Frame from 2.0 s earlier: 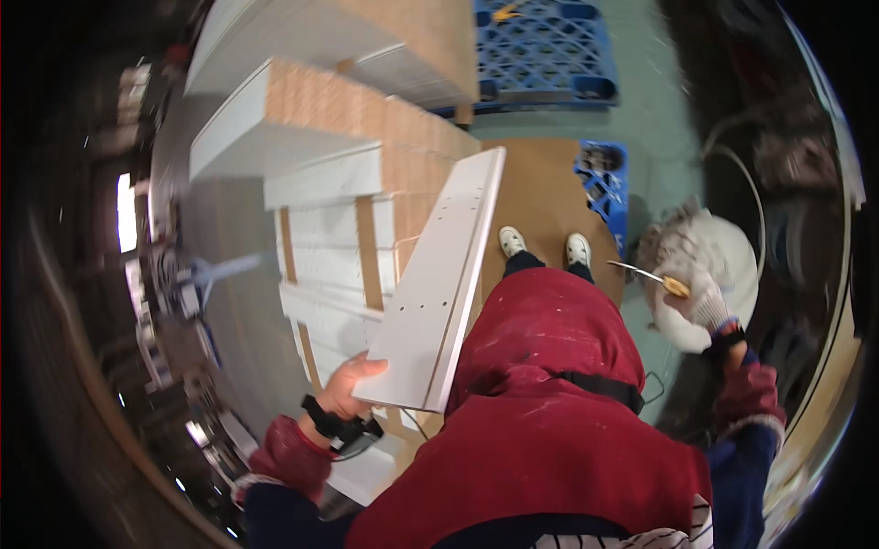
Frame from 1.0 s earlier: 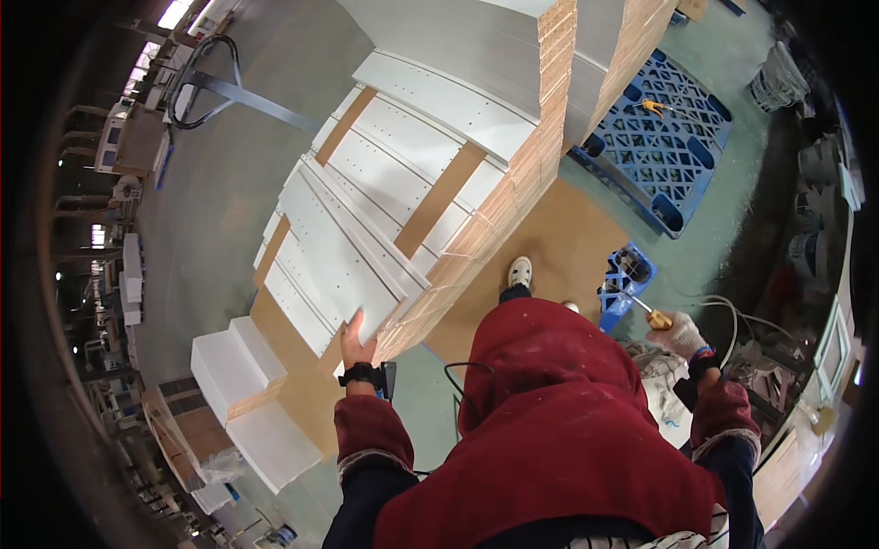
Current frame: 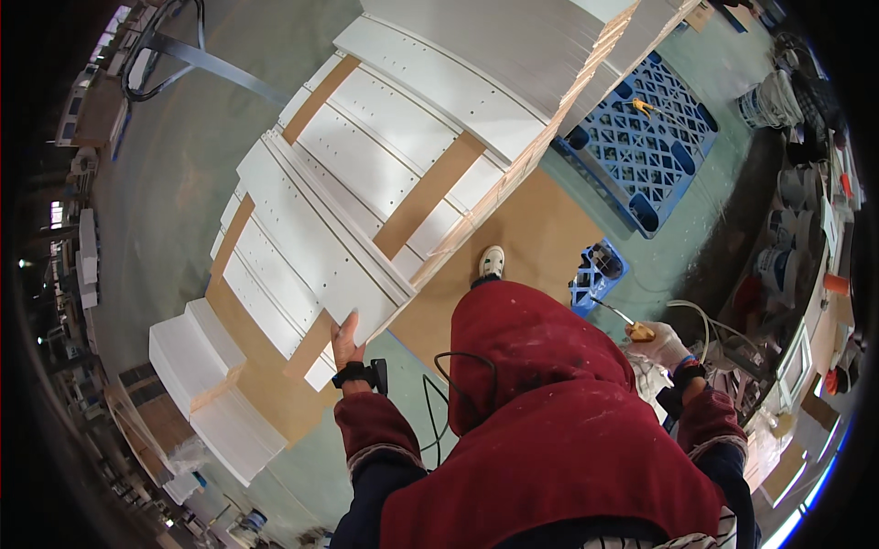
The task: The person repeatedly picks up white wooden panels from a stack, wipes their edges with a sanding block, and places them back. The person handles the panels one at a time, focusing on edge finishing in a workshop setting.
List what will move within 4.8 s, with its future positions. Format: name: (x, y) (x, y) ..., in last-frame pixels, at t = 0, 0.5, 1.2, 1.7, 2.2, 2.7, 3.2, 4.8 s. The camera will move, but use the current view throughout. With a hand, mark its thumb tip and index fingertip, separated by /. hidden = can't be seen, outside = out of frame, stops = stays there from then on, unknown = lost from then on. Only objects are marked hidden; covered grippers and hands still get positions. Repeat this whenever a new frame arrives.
yellow-handled metal file: (626, 321) (616, 316) (602, 353) (583, 365) (607, 355) (604, 370) (703, 335) (642, 362)
white wooden panel: (439, 82) (439, 82) (440, 86) (416, 92) (394, 95) (460, 269) (554, 314) (558, 293)
left hand: (352, 313)/(344, 297) (360, 308)/(361, 310) (505, 145)/(495, 160) (464, 157)/(461, 157) (413, 162)/(409, 151) (396, 431)/(398, 392) (480, 409)/(480, 377) (508, 374)/(514, 359)
right hand: (631, 347)/(634, 338) (623, 344)/(625, 333) (607, 375)/(608, 360) (586, 388)/(591, 372) (611, 378)/(614, 359) (631, 382)/(629, 353) (687, 357)/(690, 347) (636, 385)/(644, 372)

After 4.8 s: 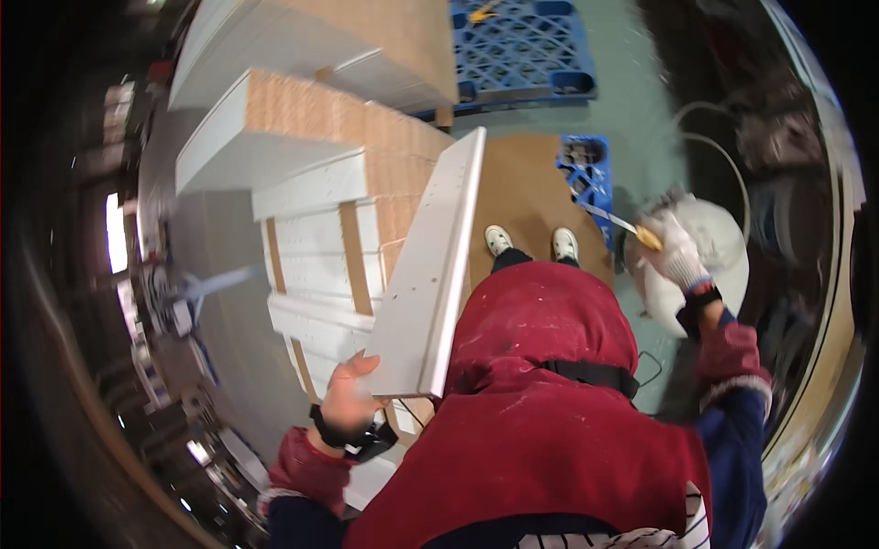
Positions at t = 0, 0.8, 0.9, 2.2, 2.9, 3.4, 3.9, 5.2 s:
yellow-handled metal file: (628, 226) (577, 219) (574, 216) (562, 225) (565, 261) (558, 260) (557, 234) (614, 206)
white wooden panel: (430, 261) (321, 376) (319, 372) (315, 327) stops
white wooden panel: (309, 188) (309, 188) (309, 188) (309, 188) (318, 188) (316, 206) (305, 219) (440, 290)
left hand: (369, 358)/(401, 341) (381, 460)/(374, 438) (376, 450)/(369, 428) (395, 358)/(400, 361) (383, 176)/(392, 190) (366, 216)/(374, 217) (351, 252)/(335, 240) (385, 393)/(398, 374)
right hand: (643, 254)/(641, 234) (601, 238)/(601, 225) (599, 236)/(600, 223) (580, 248)/(579, 235) (580, 280)/(580, 263) (574, 280)/(574, 262) (574, 252)/(570, 237) (630, 233)/(623, 222)

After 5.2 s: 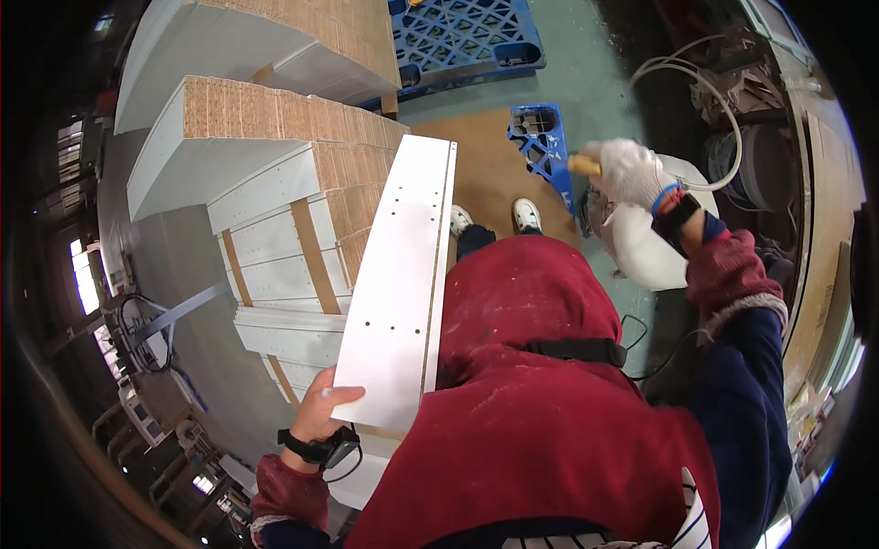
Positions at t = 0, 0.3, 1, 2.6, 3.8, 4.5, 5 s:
yellow-handled metal file: (571, 163) (570, 178) (590, 192) (555, 181) (542, 210) (536, 213) (542, 231)
white wooden panel: (402, 274) (406, 244) (414, 231) (302, 345) (273, 337) stops
white wooden panel: (264, 191) (264, 191) (264, 191) (264, 191) (259, 196) (261, 217) (265, 218)
left hand: (361, 389)/(372, 367) (364, 342)/(378, 325) (364, 331)/(389, 318) (348, 375)/(348, 368) (350, 170)/(347, 188) (333, 233)/(313, 241) (305, 219)/(311, 236)
right hand: (592, 188)/(582, 178) (595, 201)/(590, 188) (603, 220)/(598, 199) (577, 203)/(574, 188) (561, 229)/(559, 213) (552, 231)/(548, 212) (557, 248)/(554, 229)

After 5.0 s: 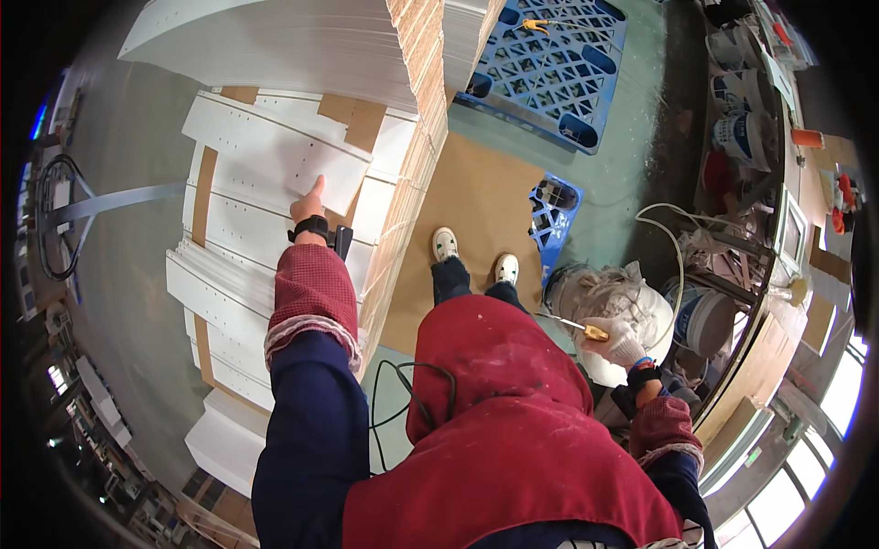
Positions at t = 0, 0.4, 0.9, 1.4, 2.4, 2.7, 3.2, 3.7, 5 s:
yellow-handled metal file: (577, 327) (583, 318) (594, 327) (606, 368) (670, 303) (636, 312) (625, 323) (585, 277) (352, 266)
white wooden panel: (275, 148) (273, 144) (355, 330) (568, 378) (673, 326) (696, 358) (580, 466) (366, 504) (251, 317)
left hand: (320, 176)/(311, 195) (300, 164)/(303, 160) (335, 409)/(338, 365) (451, 438)/(451, 388) (512, 334)/(535, 327) (515, 363)/(549, 357) (423, 453)/(437, 405) (368, 498)/(353, 459) (304, 364)/(302, 363)
right hand: (586, 347)/(586, 329) (589, 340)/(591, 324) (605, 345)/(598, 319) (631, 382)/(626, 360) (658, 329)/(660, 314) (639, 327)/(643, 311) (621, 349)/(623, 332) (595, 303)/(591, 284) (375, 293)/(376, 286)

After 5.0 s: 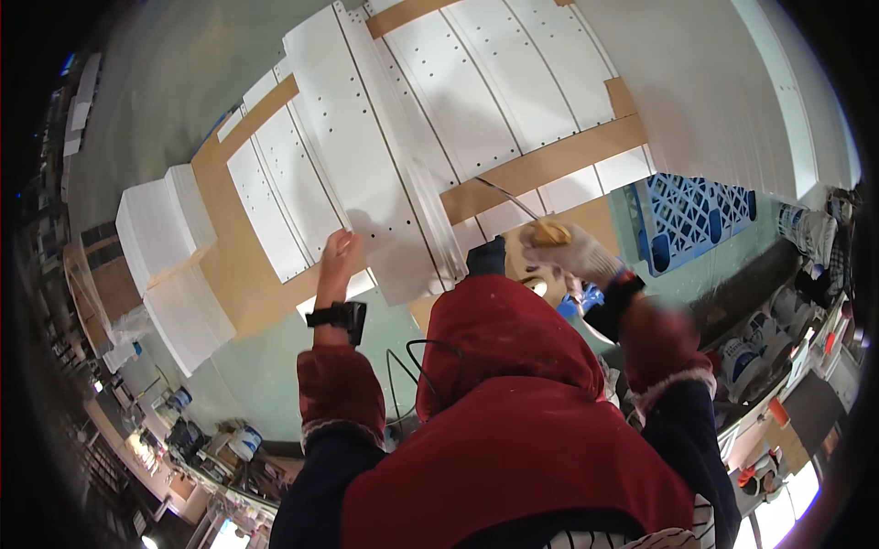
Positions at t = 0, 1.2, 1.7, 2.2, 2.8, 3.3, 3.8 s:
yellow-handled metal file: (529, 214) (502, 230) (531, 234) (530, 232) (565, 256) (617, 308) (642, 350)
white wooden panel: (360, 151) (346, 97) (364, 100) (383, 113) stops
white wooden panel: (783, 89) (783, 89) (783, 89) (783, 89) (783, 89) (783, 89) (762, 41)
left hand: (358, 238)/(347, 231) (302, 37)/(279, 35) (310, 18)/(301, 41) (307, 30)/(297, 46) (461, 33)/(464, 22) (780, 156)/(737, 85) (747, 102)/(714, 48)
right hand: (532, 256)/(530, 248) (510, 263)/(507, 238) (532, 261)/(532, 244) (535, 262)/(534, 249) (567, 282)/(566, 268) (613, 336)/(612, 324) (633, 369)/(635, 357)

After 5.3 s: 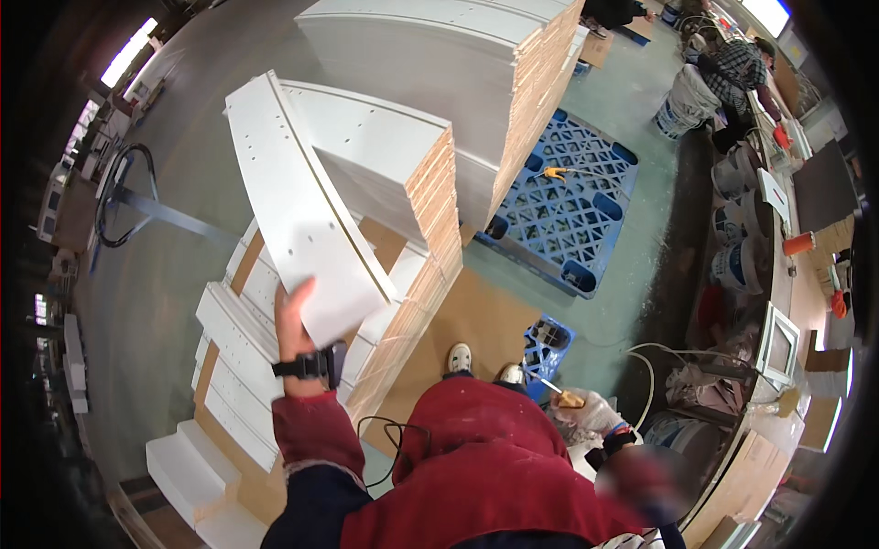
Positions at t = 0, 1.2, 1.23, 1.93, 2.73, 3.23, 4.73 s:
yellow-handled metal file: (556, 390) (627, 403) (607, 419) (622, 406) (611, 399) (600, 414) (571, 381)
white wooden panel: (299, 206) (522, 381) (518, 383) (541, 365) (519, 379) (518, 410) (333, 465)
left hand: (311, 281)/(313, 260) (461, 423)/(461, 406) (460, 422)/(460, 405) (477, 399)/(498, 408) (448, 423)/(468, 425) (470, 434)/(469, 437) (348, 548)/(334, 515)
right hand: (558, 417)/(555, 401) (630, 410)/(630, 402) (621, 421)/(620, 412) (603, 440)/(607, 421) (601, 430)/(603, 415) (601, 445)/(599, 428) (581, 404)/(580, 398)

